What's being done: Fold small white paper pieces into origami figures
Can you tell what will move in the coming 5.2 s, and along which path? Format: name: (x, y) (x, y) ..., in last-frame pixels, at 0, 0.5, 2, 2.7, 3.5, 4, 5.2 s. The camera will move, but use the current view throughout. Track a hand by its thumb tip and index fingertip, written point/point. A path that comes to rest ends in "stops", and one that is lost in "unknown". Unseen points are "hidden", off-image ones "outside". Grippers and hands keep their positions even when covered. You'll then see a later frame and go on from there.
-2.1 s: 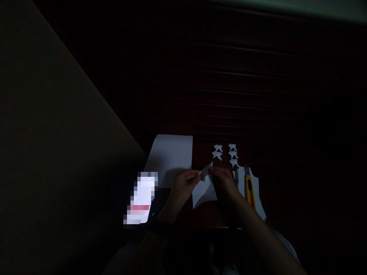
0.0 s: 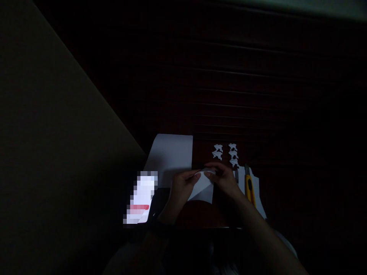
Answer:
partly folded white paper: (202, 187) (202, 184) (199, 188) (200, 192) (198, 194) (199, 191) (198, 190)
left hand: (201, 174)/(202, 170) (199, 173)/(200, 167) (199, 176)/(200, 168) (201, 183)/(204, 172) (203, 181)/(205, 173) (199, 177)/(203, 170) (196, 178)/(203, 170)
right hand: (207, 174)/(207, 165) (209, 171)/(207, 165) (206, 180)/(204, 167) (209, 180)/(206, 172) (209, 179)/(205, 172) (205, 182)/(202, 172) (204, 180)/(203, 170)

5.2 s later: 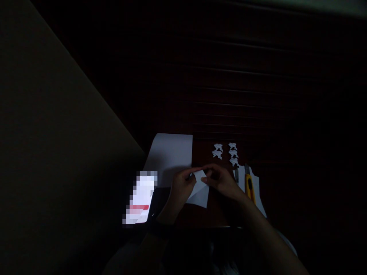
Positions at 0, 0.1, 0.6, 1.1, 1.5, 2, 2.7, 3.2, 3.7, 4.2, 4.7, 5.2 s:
partly folded white paper: (198, 189) (199, 190) (204, 185) (204, 187) (204, 187) (203, 187) (204, 186) (201, 183) (203, 182) (206, 188) stops
left hand: (196, 177)/(203, 169) (198, 177)/(203, 170) (202, 176)/(203, 166) (202, 175)/(202, 166) (201, 176)/(202, 166) (201, 175)/(202, 168) (199, 176)/(202, 169) (200, 172)/(200, 166) (201, 173)/(201, 167) (204, 176)/(203, 170) (202, 173)/(202, 168) (201, 172)/(202, 171)
right hand: (204, 180)/(203, 169) (205, 179)/(204, 169) (208, 174)/(207, 171) (206, 177)/(205, 172) (205, 177)/(205, 173) (209, 172)/(205, 175) (207, 179)/(207, 171) (205, 177)/(203, 168) (207, 173)/(203, 168) (210, 172)/(204, 170) (207, 174)/(204, 169) (205, 175)/(205, 171)

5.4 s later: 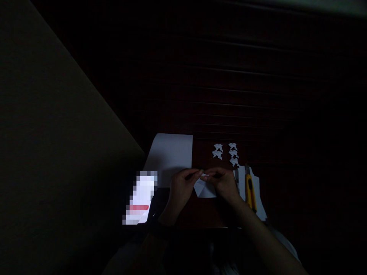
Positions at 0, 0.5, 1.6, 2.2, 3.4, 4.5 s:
left hand: (201, 173)/(202, 171) (201, 173)/(204, 172) (198, 175)/(202, 175) (204, 177)/(206, 176) (203, 177)/(206, 178) (203, 177)/(202, 176)

